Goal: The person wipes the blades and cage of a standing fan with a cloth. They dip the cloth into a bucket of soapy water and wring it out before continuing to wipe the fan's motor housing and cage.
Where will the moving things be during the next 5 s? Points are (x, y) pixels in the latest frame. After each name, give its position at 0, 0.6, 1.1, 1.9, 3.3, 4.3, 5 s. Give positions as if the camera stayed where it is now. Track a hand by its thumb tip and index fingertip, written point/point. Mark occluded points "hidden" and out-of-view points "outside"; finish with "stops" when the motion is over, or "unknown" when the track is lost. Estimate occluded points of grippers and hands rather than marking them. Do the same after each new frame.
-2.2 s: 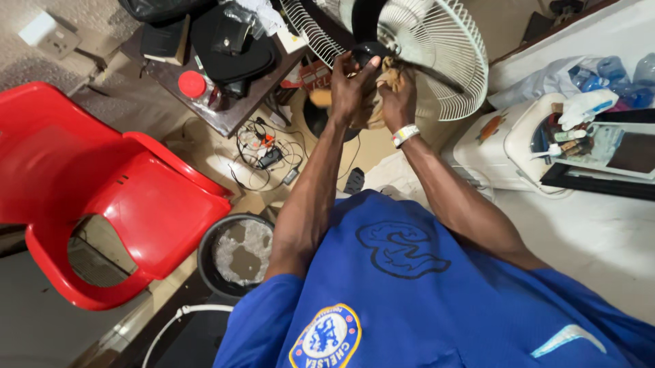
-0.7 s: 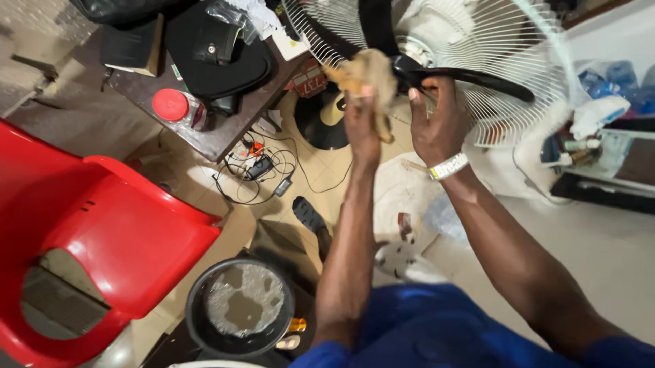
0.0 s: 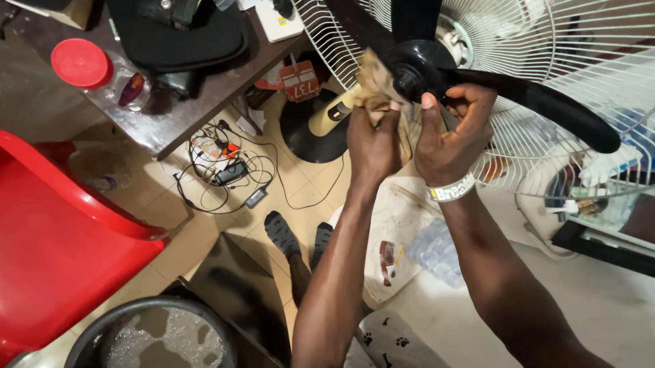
tan cleaning cloth: (379, 90) (377, 64) (370, 74) (415, 106) (407, 118) (410, 129) (379, 195)
left hand: (395, 106)/(387, 102) (375, 92)/(385, 72) (372, 100)/(376, 85) (421, 124)/(416, 94) (431, 125)/(388, 85) (420, 135)/(400, 110) (385, 193)/(370, 181)
right hand: (426, 95)/(454, 92) (437, 91)/(462, 91) (432, 95)/(459, 94) (420, 113)/(459, 94) (449, 112)/(459, 94) (450, 109)/(458, 95) (481, 168)/(481, 163)

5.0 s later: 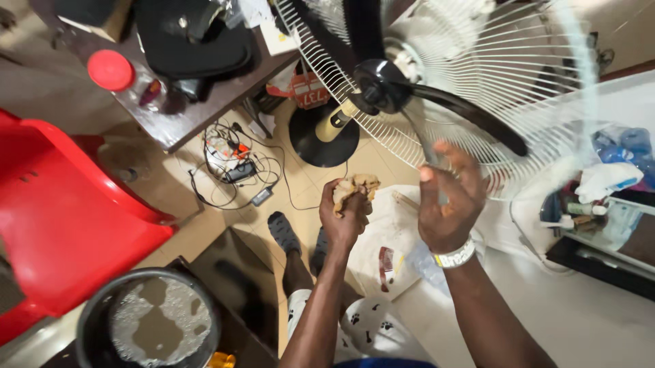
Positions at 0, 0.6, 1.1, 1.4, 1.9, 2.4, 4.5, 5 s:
tan cleaning cloth: (355, 193) (457, 233) (617, 225) outside outside (627, 38) hidden outside
white standing fan with black blades: (397, 74) (397, 74) (397, 74) (393, 47) (430, 43) (452, 16) (486, 36) (453, 52)
left hand: (360, 191)/(348, 180) (451, 239)/(447, 210) (512, 173)/(506, 169) (441, 106)/(429, 105) (571, 31)/outside outside outside outside
right hand: (424, 168)/(425, 164) (451, 233)/(441, 211) outside outside outside (634, 93)/outside unknown

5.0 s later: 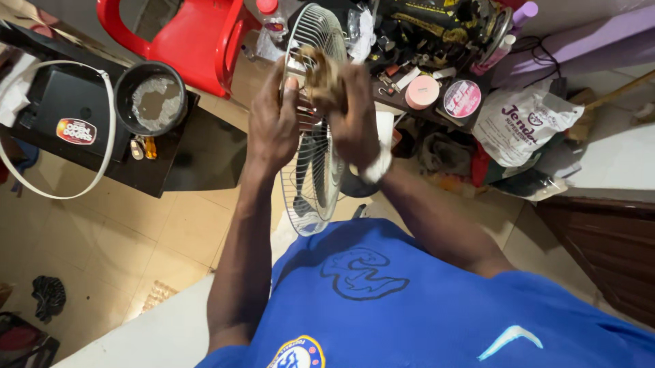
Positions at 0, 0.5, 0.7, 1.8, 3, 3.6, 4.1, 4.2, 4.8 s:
tan cleaning cloth: (320, 79) (332, 15) (319, 51) (347, 129) (369, 179) (375, 173) (353, 174) (347, 175) (317, 171)
white standing fan with black blades: (325, 128) (334, 134) (328, 123) (341, 130) (337, 128) (352, 120) (346, 114) (340, 114) (272, 115)
left hand: (291, 81)/(291, 58) (293, 83)/(289, 59) (283, 79)/(282, 56) (290, 75)/(295, 53) (318, 144)/(302, 121) (324, 149)/(301, 126) (306, 147)/(280, 134) (300, 147)/(275, 131) (243, 141)/(216, 123)
right hand: (327, 96)/(331, 70) outside (311, 63)/(317, 52) (338, 161)/(342, 140) (386, 176)/(384, 170) (359, 157)/(361, 147) (342, 158)/(347, 148) (336, 158)/(342, 150) (306, 154)/(307, 146)

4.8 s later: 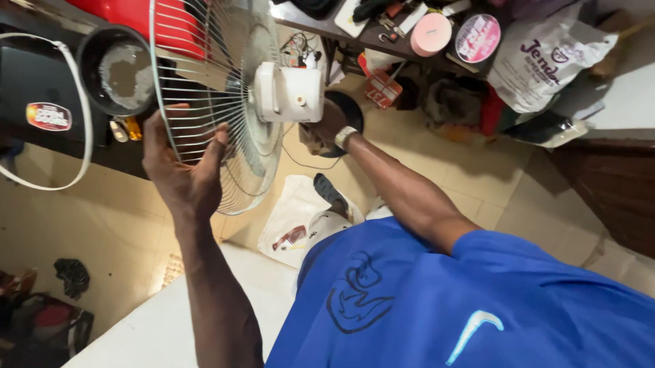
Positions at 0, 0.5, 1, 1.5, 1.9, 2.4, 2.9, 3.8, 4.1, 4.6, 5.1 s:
tan cleaning cloth: (315, 138) (332, 93) (265, 64) (271, 70) (304, 61) (253, 29) outside outside outside outside (274, 42)
white standing fan with black blades: (253, 94) (218, 102) (240, 103) (228, 92) (230, 82) (228, 52) (228, 54) (220, 55) (225, 56) (230, 61) (238, 70)
left hand: (224, 128)/(187, 109) (180, 143)/(121, 129) (271, 125)/(238, 96) (270, 122)/(229, 92) (261, 103)/(240, 84) (263, 98)/(241, 72) (263, 83)/(250, 55) (279, 87)/(260, 73) (263, 80)/(252, 52) (271, 89)/(244, 53) (255, 81)/(251, 55)
right hand: (301, 120)/(301, 110) (368, 89)/(356, 52) (265, 62)/(267, 31) (254, 55)/(255, 28) (289, 45)/(289, 59) (266, 38)/(263, 14) (233, 0)/outside outside outside (284, 22)/outside (281, 49)/(277, 46)

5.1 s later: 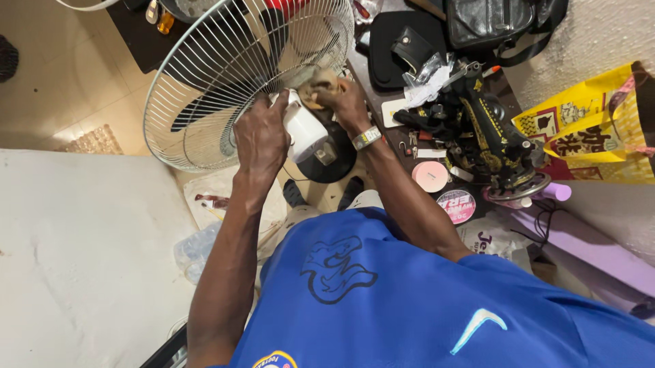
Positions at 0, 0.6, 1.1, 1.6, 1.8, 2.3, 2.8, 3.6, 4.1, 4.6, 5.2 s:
tan cleaning cloth: (319, 87) (321, 105) (314, 99) (310, 111) (278, 132) (272, 126) (294, 133) (263, 169) (219, 168) (286, 112) (253, 150)
white standing fan with black blades: (268, 92) (268, 86) (266, 87) (261, 90) (256, 92) (247, 95) (248, 102) (241, 107) (241, 107) (258, 93) (257, 101)
left hand: (273, 109)/(287, 91) (273, 109)/(286, 90) (271, 114)/(277, 92) (257, 127)/(264, 100) (256, 116)/(262, 101) (243, 133)/(253, 109) (250, 150)/(245, 114) (229, 155)/(246, 141) (220, 167)/(204, 142) (289, 120)/(283, 88) (259, 153)/(249, 134)
right hand: (319, 97)/(319, 91) (321, 114)/(317, 107) (308, 126)/(317, 90) (304, 132)/(310, 115) (273, 155)/(285, 133) (265, 142)/(270, 121) (287, 148)/(297, 122) (236, 185)/(265, 161) (244, 173)/(255, 168) (291, 120)/(300, 120) (293, 118)/(299, 118)

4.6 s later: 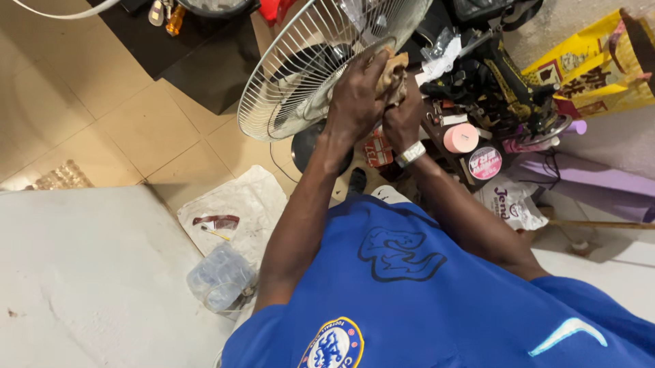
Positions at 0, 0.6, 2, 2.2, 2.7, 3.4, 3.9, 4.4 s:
tan cleaning cloth: (391, 74) (333, 128) (336, 127) (335, 125) (343, 113) (343, 150) (350, 139) (419, 97)
white standing fan with black blades: (343, 66) (343, 74) stops
left hand: (395, 81)/(389, 50) (340, 129)/(328, 113) (326, 118)/(329, 111) (333, 111)/(330, 102) (353, 121)/(330, 92) (349, 143)/(348, 130) (343, 127)/(348, 119) (339, 121)/(339, 112)
right hand: (384, 85)/(385, 87) (389, 83)/(388, 83) (384, 85)/(382, 82) (382, 87)/(382, 82) (384, 89)/(384, 85) (386, 85)/(388, 87) (351, 159)/(360, 120) (428, 84)/(438, 53)

